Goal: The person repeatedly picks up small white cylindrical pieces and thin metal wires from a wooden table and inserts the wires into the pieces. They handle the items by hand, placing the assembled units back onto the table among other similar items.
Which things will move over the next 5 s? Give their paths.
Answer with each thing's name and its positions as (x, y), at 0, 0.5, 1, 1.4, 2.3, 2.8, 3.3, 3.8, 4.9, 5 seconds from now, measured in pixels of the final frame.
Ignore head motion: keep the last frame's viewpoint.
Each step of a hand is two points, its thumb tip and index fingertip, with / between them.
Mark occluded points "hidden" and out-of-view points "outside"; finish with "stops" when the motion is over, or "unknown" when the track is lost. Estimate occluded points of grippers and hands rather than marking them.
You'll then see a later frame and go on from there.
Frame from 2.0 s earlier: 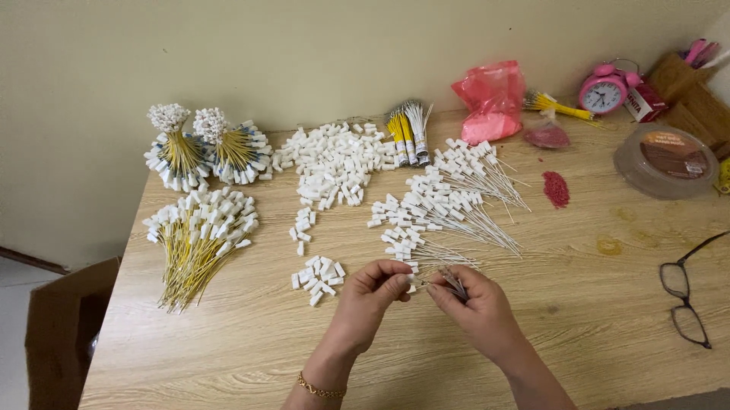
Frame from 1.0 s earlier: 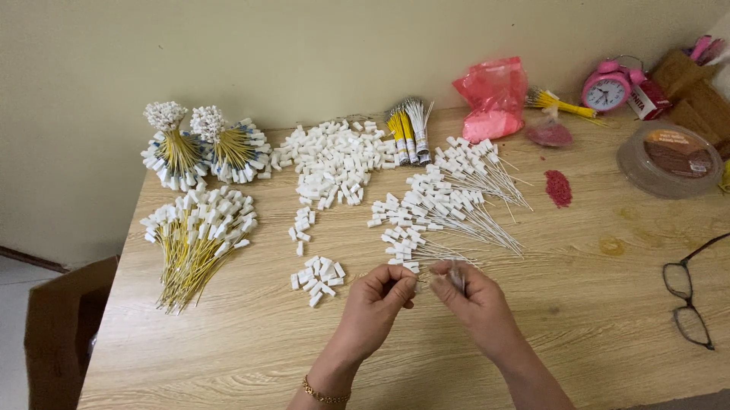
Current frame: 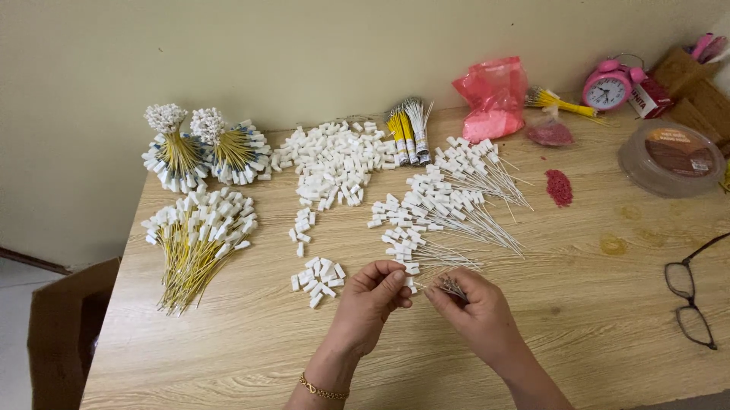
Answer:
bundle of thin white wires: (453, 287) (453, 288) (447, 286) (435, 289) (468, 270) (448, 279) (447, 283) (453, 277) (446, 296) (445, 298)
left hand: (402, 276)/(403, 271) (403, 280)/(402, 274) (407, 283)/(404, 278) (414, 283)/(412, 280) (336, 263)/(327, 255) (381, 270)/(390, 265) (414, 280)/(416, 284) (415, 279)/(417, 285) (400, 269)/(399, 276) (402, 271)/(401, 279)
right hand: (430, 292)/(437, 297) (432, 292)/(436, 299) (433, 289)/(435, 291) (428, 292)/(433, 297) (459, 272)/(459, 285) (431, 285)/(438, 294) (433, 287)/(438, 300) (441, 280)/(436, 277) (429, 297)/(432, 290) (429, 298)/(432, 291)

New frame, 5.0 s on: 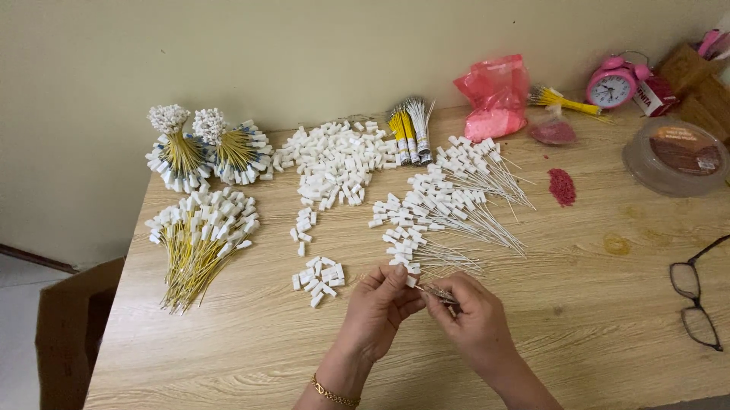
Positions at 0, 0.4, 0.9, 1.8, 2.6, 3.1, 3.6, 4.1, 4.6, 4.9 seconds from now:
bundle of thin white wires: (445, 297) (437, 298) (437, 295) (475, 267) (447, 276) (441, 286) (444, 287) (449, 285) (455, 283) (452, 290)
small white cylindrical piece: (411, 281) (417, 286) (415, 284) (387, 283) stops
left hand: (402, 270)/(401, 278) (410, 274)/(407, 280) (409, 273)/(407, 280) (360, 256)/(352, 246) (340, 268)/(339, 269) (415, 286)/(416, 281) (416, 284)/(416, 288) (419, 285)/(419, 290) (419, 282)/(420, 281) (404, 269)/(405, 260)
right hand: (428, 298)/(432, 290) (425, 298)/(424, 291) (430, 298)/(432, 293) (465, 270)/(462, 276) (436, 281)/(424, 280) (427, 289)/(432, 302) (429, 290)/(432, 302) (428, 291)/(423, 290) (434, 288)/(429, 287) (431, 294)/(428, 290)

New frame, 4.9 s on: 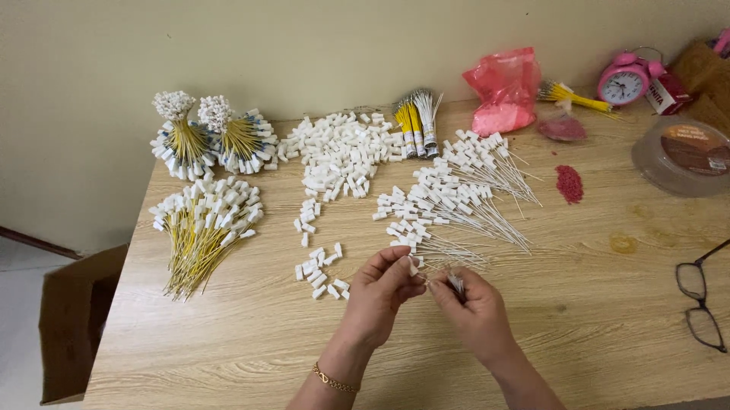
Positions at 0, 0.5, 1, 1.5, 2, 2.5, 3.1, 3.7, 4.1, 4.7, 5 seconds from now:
bundle of thin white wires: (455, 284) (448, 286) (441, 284) (448, 266) (451, 248) (437, 273) (444, 278) (453, 280) (455, 281) (458, 280) (448, 280)
small white cylindrical piece: (412, 268) (412, 267) (419, 270) (428, 258) (416, 264) stops
left hand: (408, 261)/(409, 252) (407, 263)/(408, 256) (413, 267)/(414, 259) (411, 261)/(407, 246) (332, 252)/(337, 249) (421, 277)/(424, 268) (419, 274)/(419, 279) (405, 266)/(410, 258) (406, 266)/(410, 259) (405, 267)/(408, 258) (410, 269)/(420, 261)
right hand: (434, 288)/(431, 283) (430, 288)/(439, 292) (432, 287)/(433, 284) (444, 268)/(446, 269) (453, 254)/(442, 241) (430, 275)/(431, 290) (437, 280)/(437, 295) (436, 281)/(432, 283) (437, 285)/(436, 288) (436, 281)/(438, 287) (430, 283)/(428, 281)

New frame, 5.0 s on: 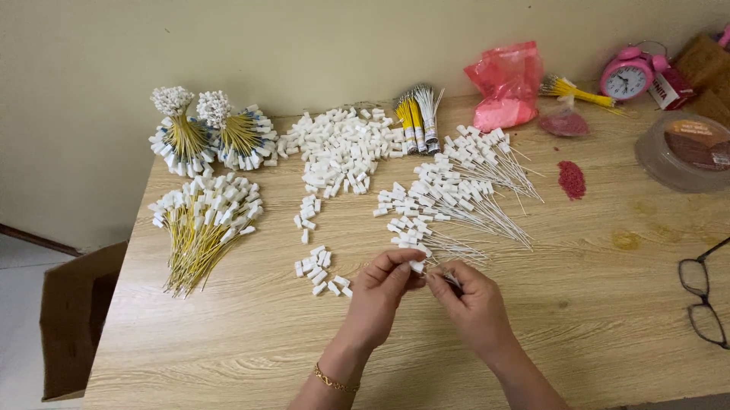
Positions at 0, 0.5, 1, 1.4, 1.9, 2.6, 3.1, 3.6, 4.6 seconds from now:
bundle of thin white wires: (448, 277) (440, 270) (444, 254) (456, 250) (441, 277) (446, 277) (449, 279) (449, 284) (437, 286)
left hand: (410, 265)/(420, 257) (413, 266)/(421, 258) (379, 260)/(384, 245) (352, 291)/(353, 290) (407, 272)/(412, 265) (416, 275)/(418, 281) (407, 269)/(411, 258) (401, 262)/(402, 273) (404, 261)/(404, 273)
right hand: (431, 279)/(429, 277) (434, 272)/(433, 278) (438, 254)/(429, 257) (450, 257)/(445, 267) (423, 281)/(428, 291) (426, 282)/(424, 280) (432, 284)/(429, 279) (429, 287)/(429, 283) (426, 291)/(428, 285)

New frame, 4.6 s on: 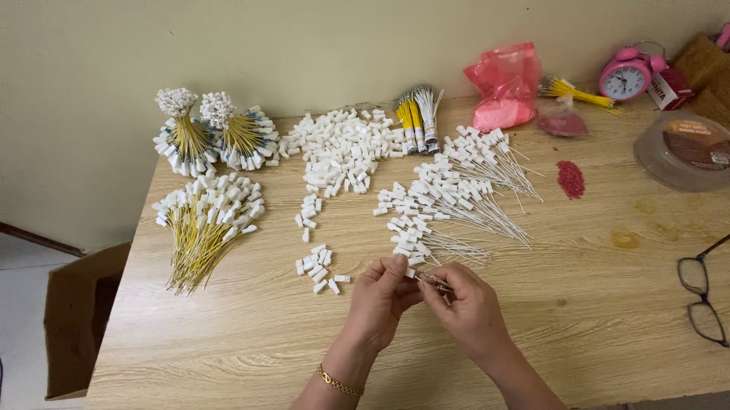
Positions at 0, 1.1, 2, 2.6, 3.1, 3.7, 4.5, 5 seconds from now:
bundle of thin white wires: (436, 282) (426, 285) (428, 267) (436, 262) (438, 277) (438, 284) (432, 279) (427, 280)
small white cylindrical piece: (409, 272) (410, 275) (406, 263) (387, 264) stops
left hand: (403, 258)/(403, 270) (404, 260)/(402, 269) (367, 262)/(359, 250) (371, 267)/(376, 256) (414, 275)/(417, 273) (395, 261)/(397, 267) stops
right hand: (425, 287)/(427, 281) (428, 287)/(427, 279) (426, 269)/(425, 274) (427, 268)/(426, 279) (422, 281)/(423, 284) stops

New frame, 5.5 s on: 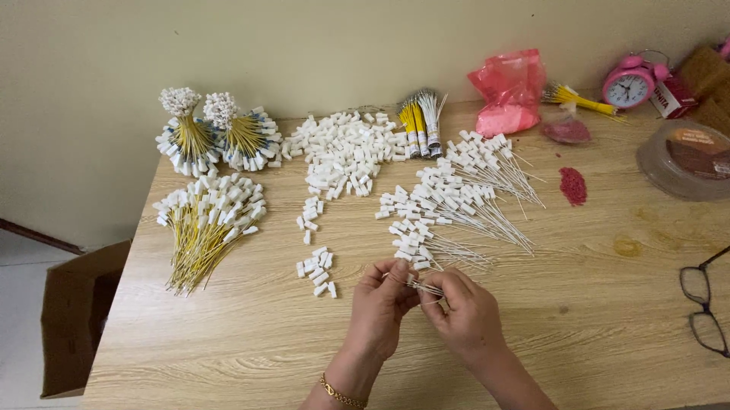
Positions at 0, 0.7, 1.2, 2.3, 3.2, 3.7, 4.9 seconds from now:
bundle of thin white wires: (428, 288) (431, 270) (435, 269) (439, 283) (434, 286) stops
small white cylindrical piece: hidden hidden hidden (397, 277) (406, 273) (408, 275) (412, 277)
left hand: (404, 265)/(402, 266) (358, 278)/(347, 262) (342, 286)/(343, 277) (393, 266)/(395, 260) (396, 270)/(398, 261) (399, 270)/(402, 264) (405, 274)/(407, 269)
right hand: (427, 293)/(428, 285) (435, 278)/(427, 270) (431, 271)/(428, 278) (424, 288)/(421, 286) (425, 292)/(429, 288) (423, 289)/(428, 286) (427, 287)/(429, 282)

